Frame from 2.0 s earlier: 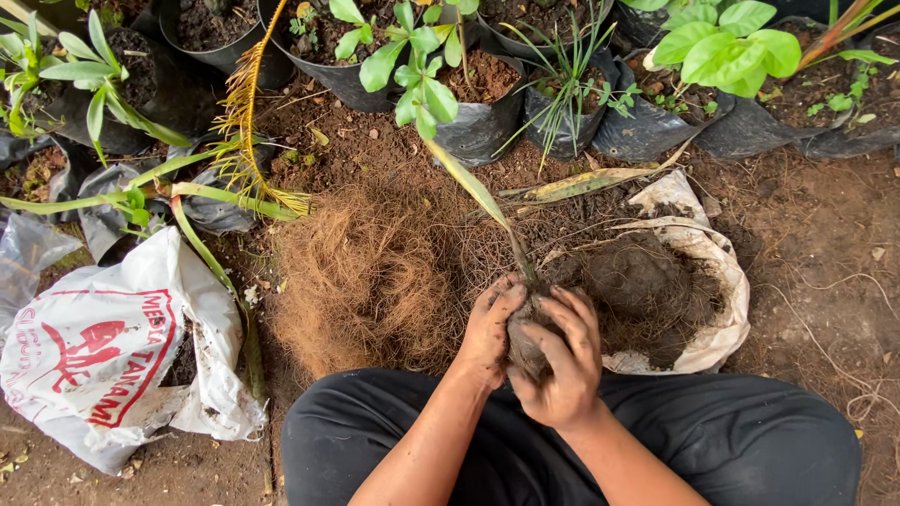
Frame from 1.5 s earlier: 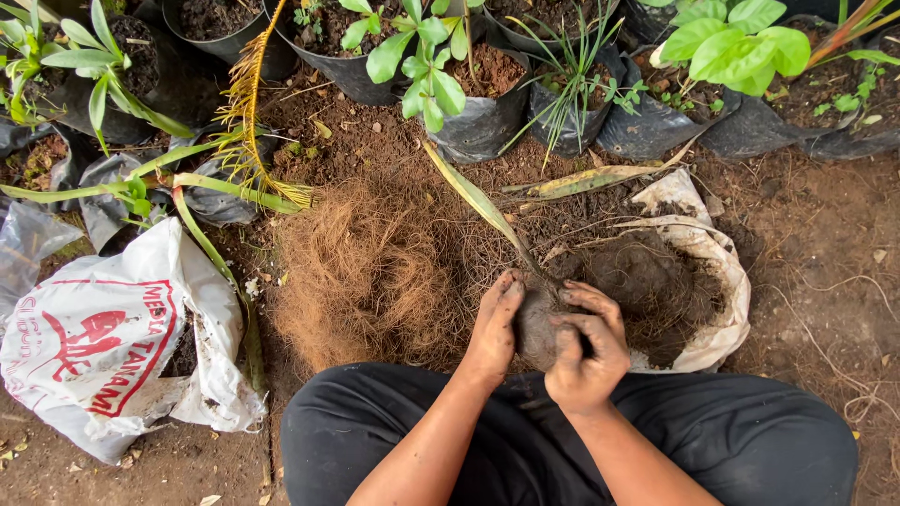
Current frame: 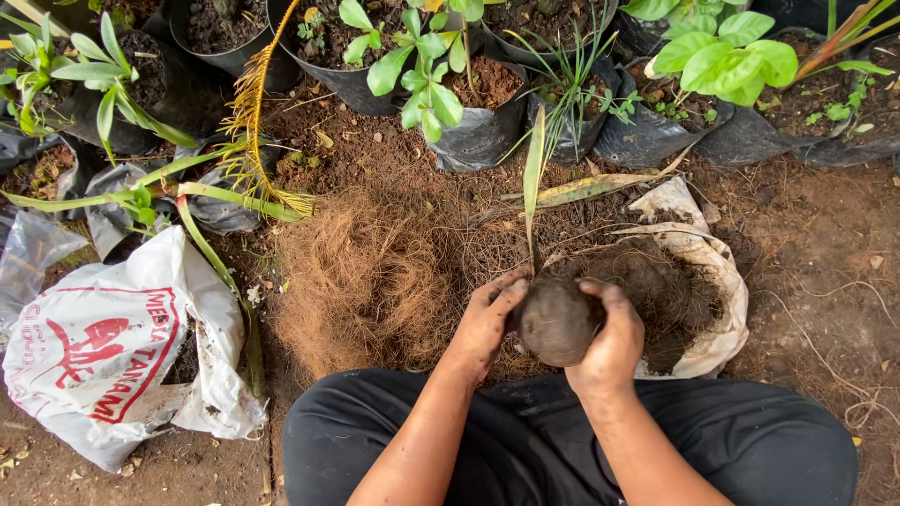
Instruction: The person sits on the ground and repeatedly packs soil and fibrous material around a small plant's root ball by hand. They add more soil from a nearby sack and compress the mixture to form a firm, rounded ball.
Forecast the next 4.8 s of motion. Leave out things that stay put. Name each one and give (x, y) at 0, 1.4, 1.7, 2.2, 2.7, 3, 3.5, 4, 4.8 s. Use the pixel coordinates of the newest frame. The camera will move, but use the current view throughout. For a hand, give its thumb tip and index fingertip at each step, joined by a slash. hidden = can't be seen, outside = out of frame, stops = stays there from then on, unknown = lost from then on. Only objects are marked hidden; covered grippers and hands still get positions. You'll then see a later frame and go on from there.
small plant with soil root ball: (554, 320) (542, 322) (528, 319) (536, 321) (534, 319) (529, 316) (535, 318) (531, 317) (537, 322)
left hand: (523, 283)/(530, 269) (525, 282)/(541, 269) (508, 277)/(524, 268) (512, 287)/(523, 269) (506, 278)/(532, 271) (503, 279)/(510, 272) (503, 277)/(524, 279) (505, 275)/(519, 275) (503, 278)/(521, 272)
right hand: (615, 290)/(588, 289) (573, 306)/(567, 297) (552, 312)/(549, 300) (523, 326)/(544, 297) (568, 301)/(558, 280) (554, 305)/(552, 276) (546, 305)/(548, 281) (569, 295)/(557, 278) (569, 307)/(563, 285)

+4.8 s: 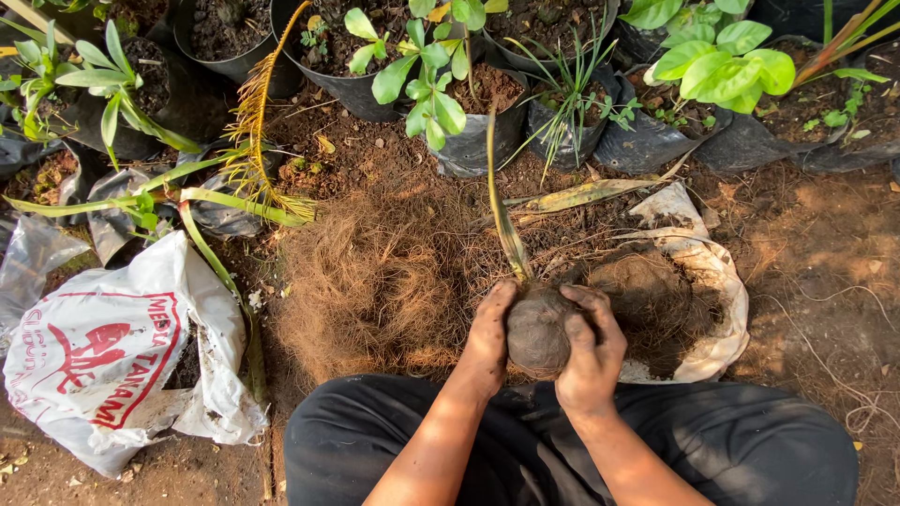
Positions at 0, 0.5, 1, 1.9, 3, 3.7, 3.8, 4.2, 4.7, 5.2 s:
left hand: (506, 284)/(524, 279) (514, 290)/(523, 288) (493, 291)/(512, 284) (507, 293)/(513, 283) (522, 304)/(529, 286) (509, 290)/(517, 274) (512, 291)/(514, 273) (500, 281)/(510, 268) (518, 289)/(516, 275) (527, 319)/(537, 300)
right hand: (573, 314)/(566, 292) (495, 352)/(523, 322) (566, 319)/(564, 304) (524, 353)/(552, 334) (541, 346)/(548, 328) (546, 321)/(538, 280) (547, 317)/(540, 280) (541, 325)/(540, 283) (525, 337)/(536, 289) (552, 336)/(551, 313)

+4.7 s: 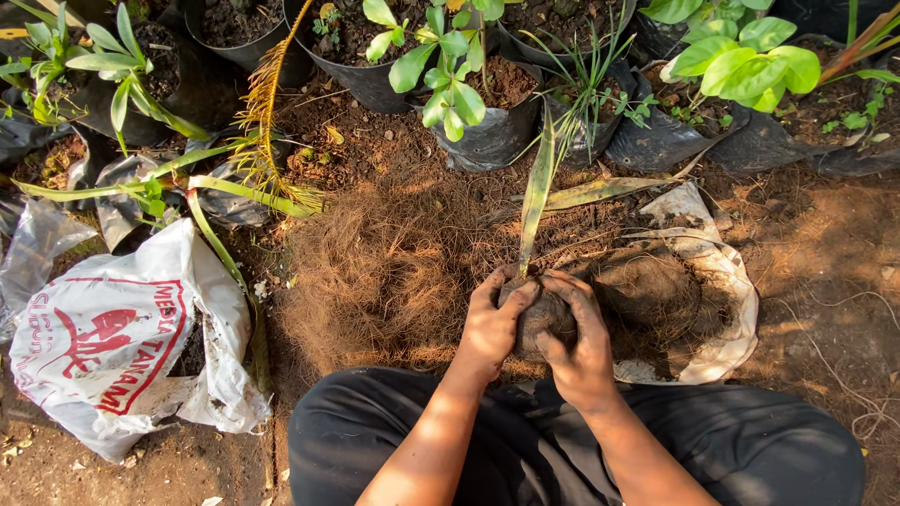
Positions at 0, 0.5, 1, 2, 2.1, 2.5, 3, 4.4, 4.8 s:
small plant with soil root ball: (540, 318) (557, 339) (557, 332) (563, 335) (560, 335) (559, 336) (557, 337) (545, 333) (554, 331)
left hand: (528, 285)/(526, 272) (536, 315)/(547, 297) (531, 306)/(533, 290) (536, 307)/(530, 282) (534, 304)/(530, 280) (536, 304)/(542, 298) (533, 301)/(544, 290) (526, 290)/(542, 289) (525, 295)/(538, 274)
right hand: (535, 333)/(548, 286) (564, 334)/(563, 311) (567, 348)/(560, 305) (601, 334)/(581, 286) (596, 335)/(574, 288) (588, 341)/(582, 280) (586, 327)/(570, 291) (538, 353)/(549, 331) (571, 328)/(570, 317)

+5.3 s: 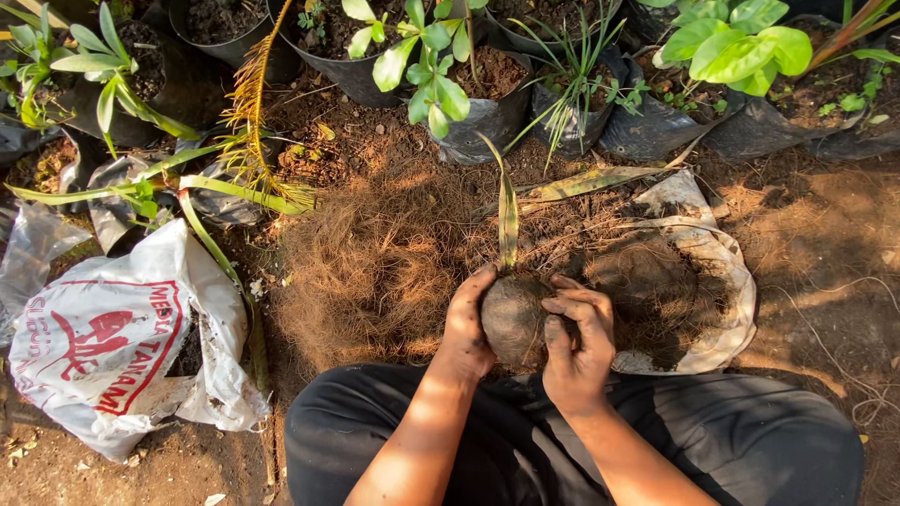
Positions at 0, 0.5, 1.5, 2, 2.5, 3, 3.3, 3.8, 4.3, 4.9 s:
small plant with soil root ball: (516, 316) (529, 322) (540, 338) (519, 303) (530, 311) (535, 302) (536, 303) (531, 308) (498, 295) (528, 313)
clump of fibrous soil: (637, 275) (637, 275) (637, 275) (630, 272) (627, 262) (577, 285) (567, 282) (622, 262) (642, 280) (658, 285)
left hand: (489, 269)/(510, 268) (514, 296)/(519, 277) (523, 302)/(537, 290) (500, 266)/(494, 250) (519, 274)/(529, 267) (550, 308)/(532, 283) (545, 303)/(531, 281) (548, 314)/(535, 278) (478, 294)/(488, 264) (531, 286)/(533, 281)
right hand: (549, 319)/(546, 304) (505, 342)/(538, 302) (512, 350)/(535, 339) (587, 285)/(614, 249) (663, 253)/(675, 234) (621, 263)/(618, 243) (580, 297)/(586, 259) (660, 250)/(658, 234) (632, 266)/(661, 248) (555, 306)/(554, 272)

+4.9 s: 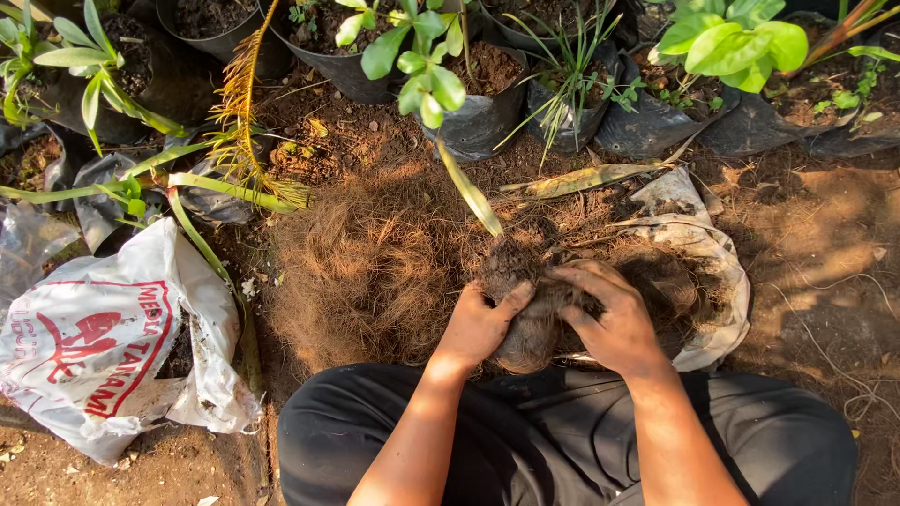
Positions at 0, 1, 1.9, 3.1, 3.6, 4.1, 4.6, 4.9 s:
small plant with soil root ball: (526, 312) (539, 292) (545, 313) (540, 295) (542, 288) (532, 294) (535, 329) (543, 319)
left hand: (529, 285)/(530, 280) (525, 290)/(504, 248) (501, 277)/(526, 272) (547, 303)/(508, 253) (521, 297)/(507, 260) (516, 281)/(510, 250) (514, 279)/(519, 288) (526, 283)/(529, 267)
right hand: (553, 305)/(552, 271) (568, 290)/(574, 283) (596, 291)/(577, 272) (587, 282)/(580, 254) (533, 325)/(563, 250) (514, 336)/(551, 259) (535, 325)/(548, 299) (557, 308)/(557, 279)

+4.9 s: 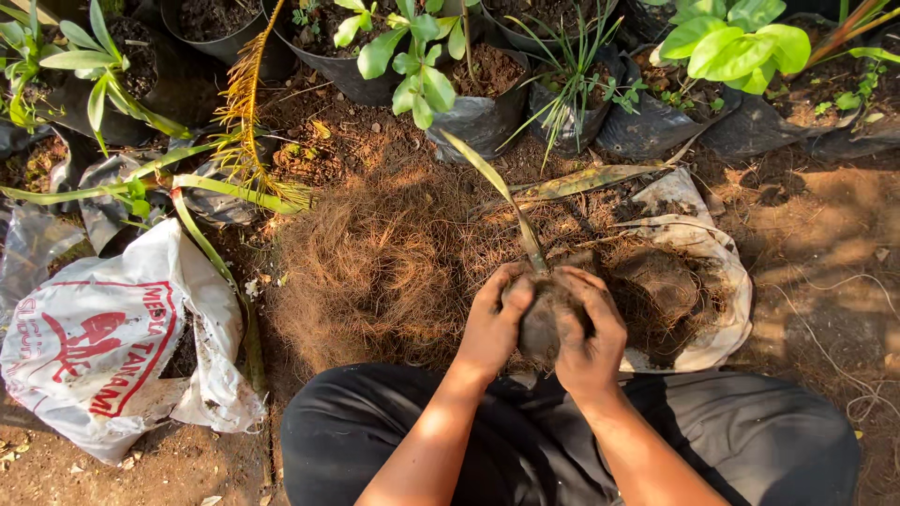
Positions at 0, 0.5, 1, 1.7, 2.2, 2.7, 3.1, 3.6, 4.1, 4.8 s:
small plant with soil root ball: (546, 318) (534, 327) (541, 325) (540, 327) (533, 314) (535, 317) (539, 309) (528, 303) (524, 293) (561, 285)
left hand: (529, 281)/(532, 266) (512, 285)/(522, 279) (505, 275)/(522, 270) (515, 288)/(528, 273) (505, 288)/(515, 250) (523, 300)/(521, 272) (520, 286)/(514, 263) (519, 288)/(505, 260) (511, 279)/(498, 256) (500, 274)/(502, 256)
right hand: (560, 306)/(560, 277) (508, 342)/(534, 306) (515, 343)/(545, 312) (508, 342)/(544, 321) (499, 353)/(524, 328) (539, 329)/(558, 278) (536, 313)/(562, 271) (543, 308)/(574, 277) (520, 314)/(562, 270) (615, 268)/(585, 255)

